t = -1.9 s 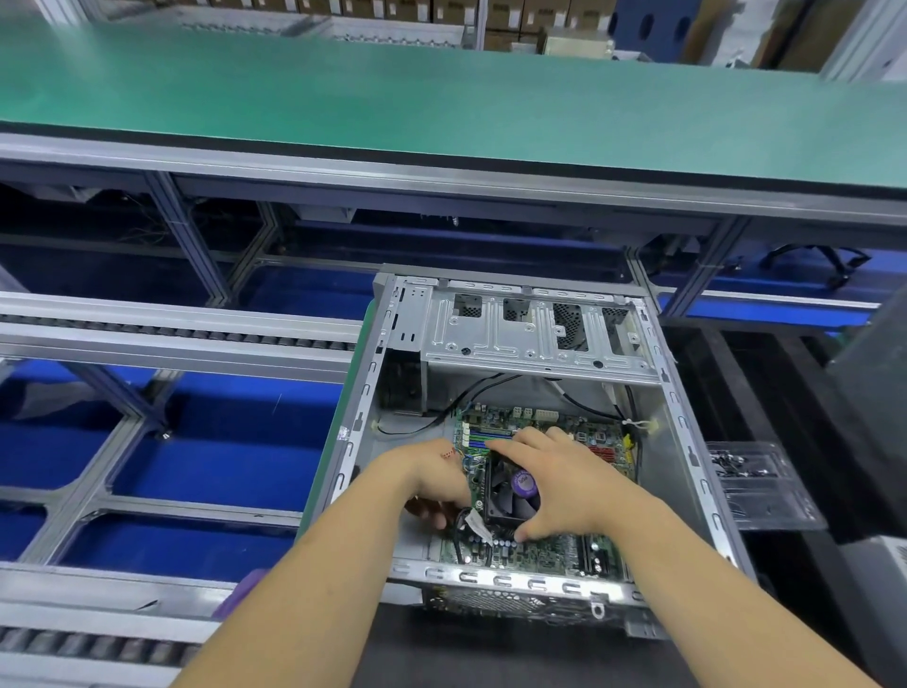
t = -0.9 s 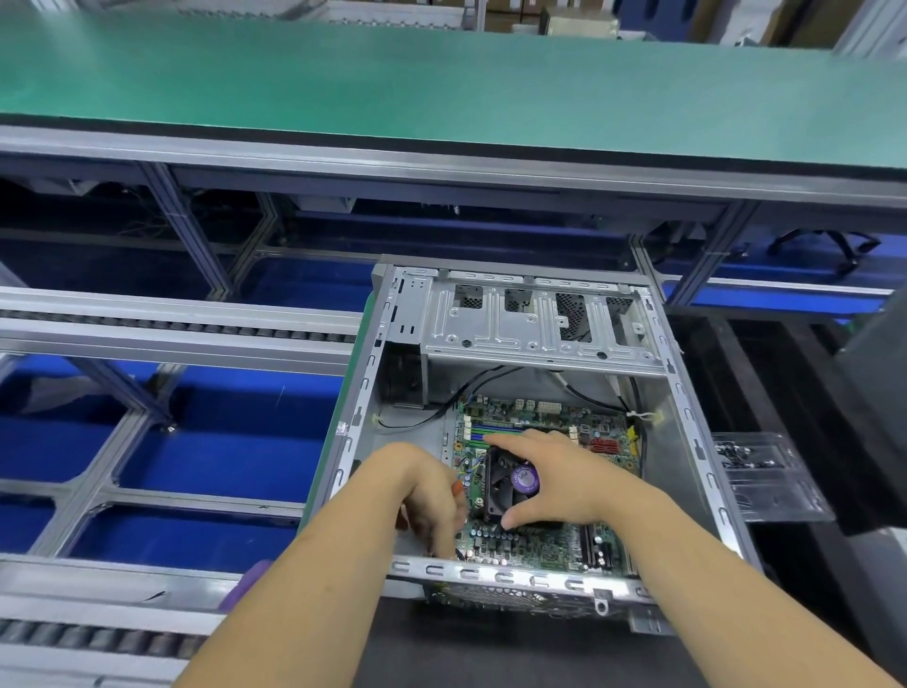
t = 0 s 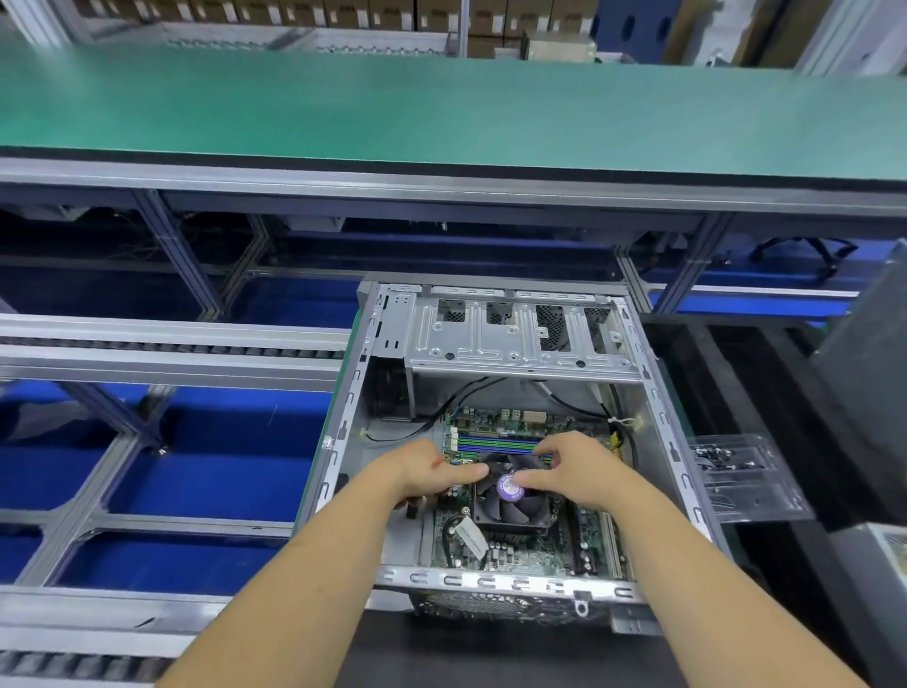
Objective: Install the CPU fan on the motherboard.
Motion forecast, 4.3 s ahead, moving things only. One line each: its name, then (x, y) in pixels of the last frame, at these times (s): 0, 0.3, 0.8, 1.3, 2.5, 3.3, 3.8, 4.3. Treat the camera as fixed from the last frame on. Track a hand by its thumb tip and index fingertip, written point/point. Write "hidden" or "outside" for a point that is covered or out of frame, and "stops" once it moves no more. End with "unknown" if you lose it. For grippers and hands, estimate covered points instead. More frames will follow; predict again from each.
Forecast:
black corded electric screwdriver: hidden hidden hidden hidden outside outside outside (673, 404)
left hand: (490, 471)/(434, 466) (489, 470)/(438, 471) (488, 474)/(453, 462) (441, 458)/(454, 458) outside outside unknown
right hand: (504, 479)/(529, 458) (497, 490)/(533, 485) (494, 488)/(520, 449) (481, 444)/(478, 449) outside outside unknown

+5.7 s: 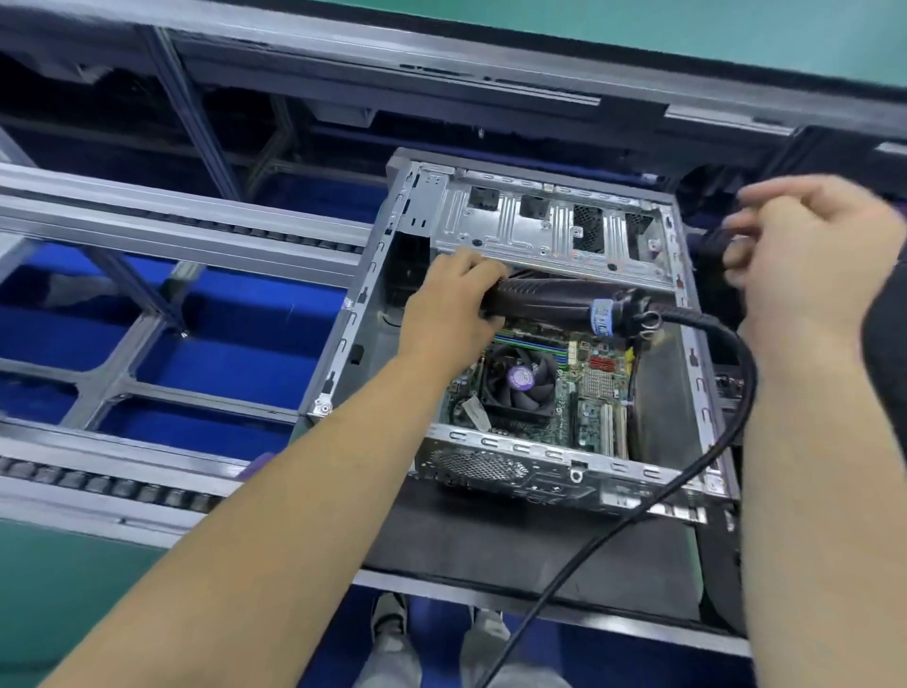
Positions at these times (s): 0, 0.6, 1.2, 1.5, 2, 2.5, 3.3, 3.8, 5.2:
black corded electric screwdriver: (546, 302) (580, 297) (724, 320) (780, 288) (691, 172) (658, 167) (642, 162) (578, 153) (553, 156)
left hand: (492, 318)/(501, 281) (521, 316)/(530, 271) (609, 325)/(643, 288) (497, 285)/(498, 298) (462, 347)/(456, 355) (477, 380)/(477, 383) (476, 379)/(475, 379) (518, 375)/(466, 382) (540, 378)/(476, 387)
right hand: (766, 228)/(738, 200) (559, 329)/(545, 361) (605, 283)/(594, 291) (622, 283)/(617, 270) (589, 198)/(604, 208) (590, 169)/(585, 201) (599, 146)/(577, 196) (519, 160)/(526, 185) (487, 170)/(506, 209)

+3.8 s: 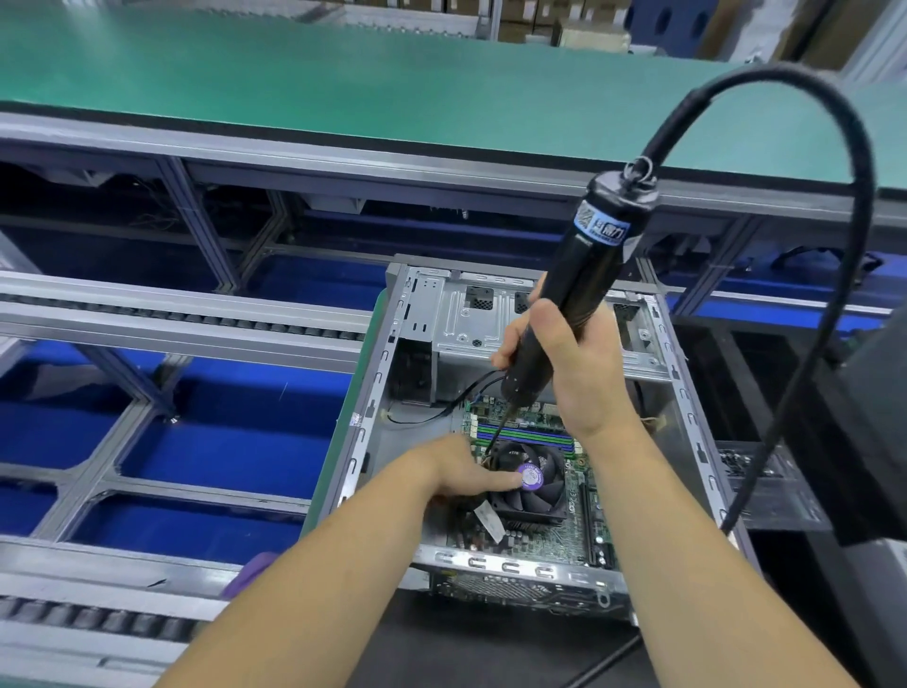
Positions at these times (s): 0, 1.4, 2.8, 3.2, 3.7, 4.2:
black corded electric screwdriver: (574, 288) (551, 292) (528, 292) (541, 289) (773, 292) (742, 311)
left hand: (527, 474)/(474, 479) (550, 477)/(483, 481) (553, 475)/(486, 485) (553, 474)/(484, 484) (580, 501)/(548, 419) (553, 537)/(554, 435)
right hand: (522, 299)/(527, 311) (492, 309)/(510, 337) (475, 307)/(495, 310) (482, 312)/(504, 310) (709, 262)/(726, 286) (686, 293)/(689, 318)

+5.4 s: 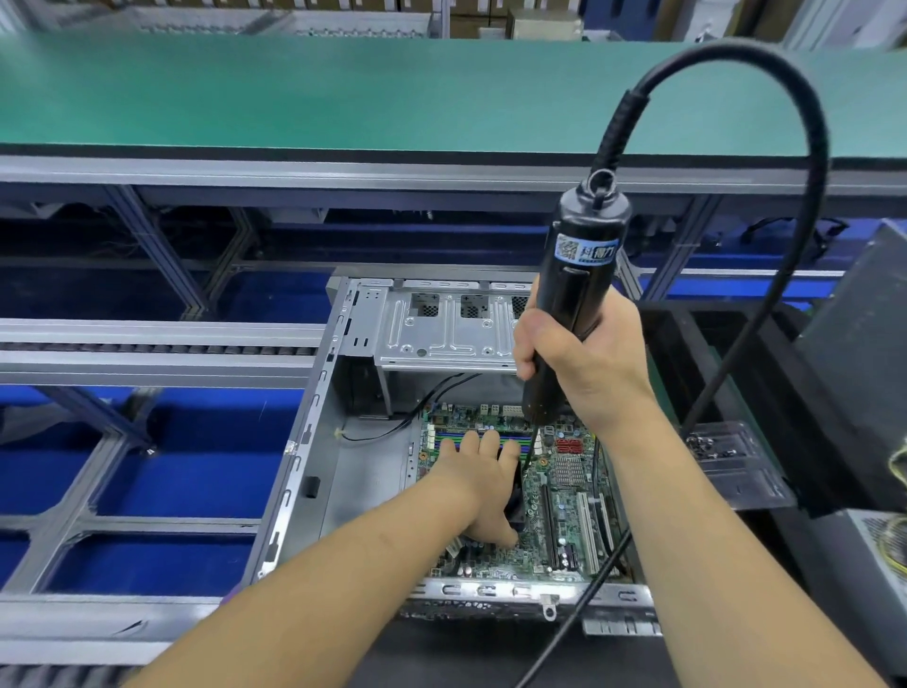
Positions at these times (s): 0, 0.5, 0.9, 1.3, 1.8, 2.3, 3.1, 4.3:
black corded electric screwdriver: (571, 301) (576, 297) (598, 295) (592, 303) (595, 307) (620, 309) (604, 301) (649, 334)
right hand: (518, 318)/(532, 326) (522, 311)/(538, 311) (545, 303)/(556, 305) (539, 315)/(550, 316) (537, 323)/(548, 317) (558, 323)/(573, 318) (550, 313)/(559, 316) (598, 327)/(601, 343)

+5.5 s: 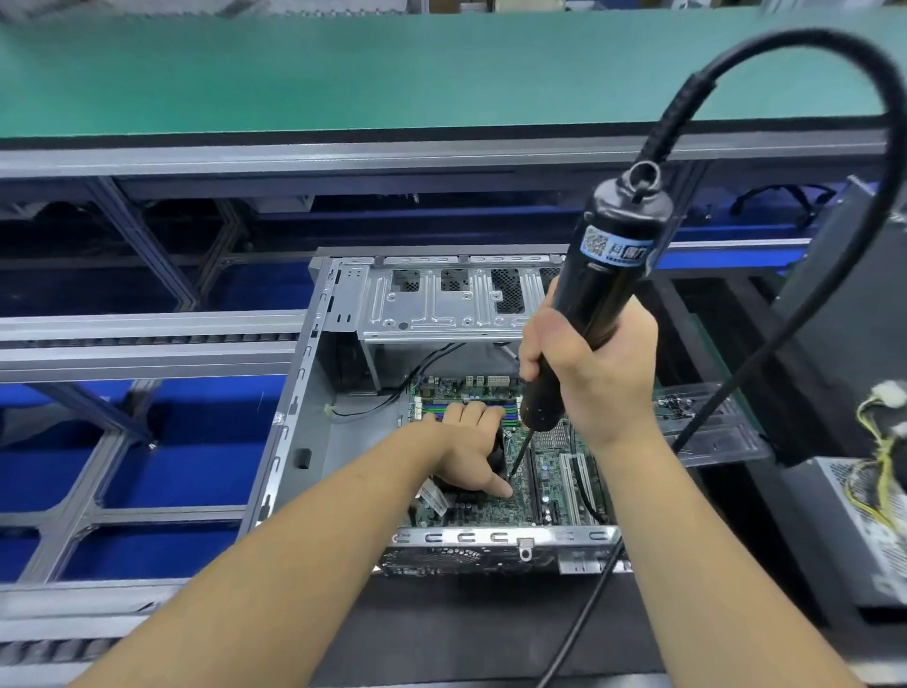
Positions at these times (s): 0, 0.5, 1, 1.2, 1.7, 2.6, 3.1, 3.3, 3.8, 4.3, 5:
black corded electric screwdriver: (592, 301) (559, 316) (584, 302) (578, 303) (587, 305) (578, 294) (580, 289) (585, 295) (577, 305) (585, 325) (566, 318)
right hand: (525, 315)/(542, 333) (496, 334)/(516, 340) (528, 318)/(537, 310) (522, 320)/(532, 321) (528, 329)/(531, 326) (517, 316)/(525, 310) (525, 304)/(530, 303) (529, 309)/(536, 304) (521, 328)/(526, 322) (530, 356)/(522, 333) (509, 345)/(517, 334)

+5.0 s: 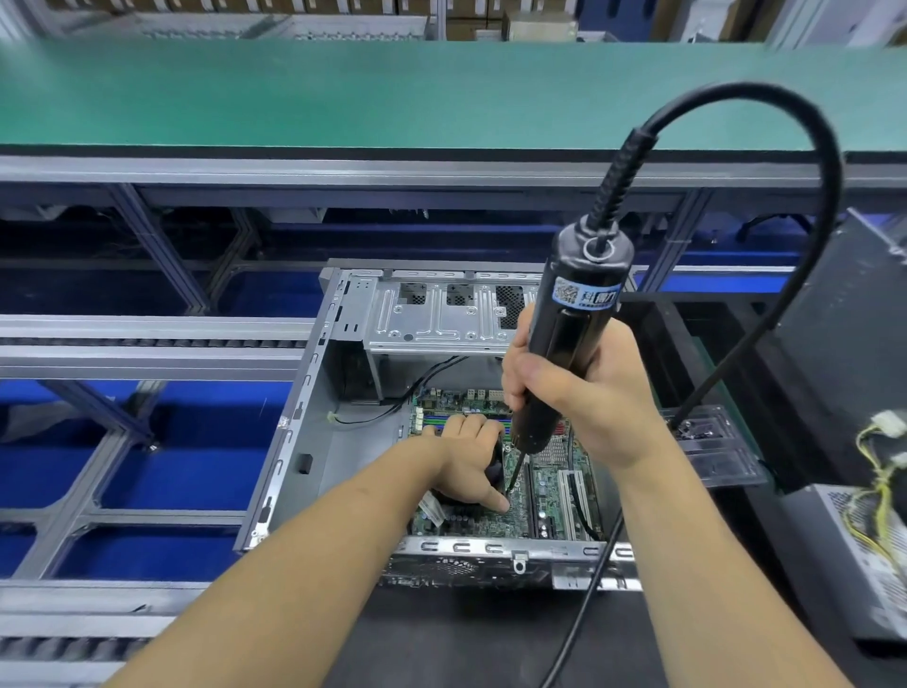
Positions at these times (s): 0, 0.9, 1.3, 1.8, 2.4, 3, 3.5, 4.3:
black corded electric screwdriver: (565, 335) (566, 333) (572, 331) (582, 332) (586, 340) (604, 305) (616, 274) (472, 307)
left hand: (510, 506)/(502, 426) (512, 506)/(492, 437) (512, 505)/(500, 424) (512, 506)/(497, 430) (511, 506)/(493, 436) (508, 505)/(504, 418) (445, 497)/(431, 436) (399, 548)/(375, 544)
right hand: (510, 359)/(518, 349) (510, 360)/(519, 362) (515, 360)/(520, 352) (524, 358)/(529, 365) (527, 366)/(533, 368) (534, 329)/(545, 331) (561, 265)/(568, 282) (419, 303)/(436, 323)

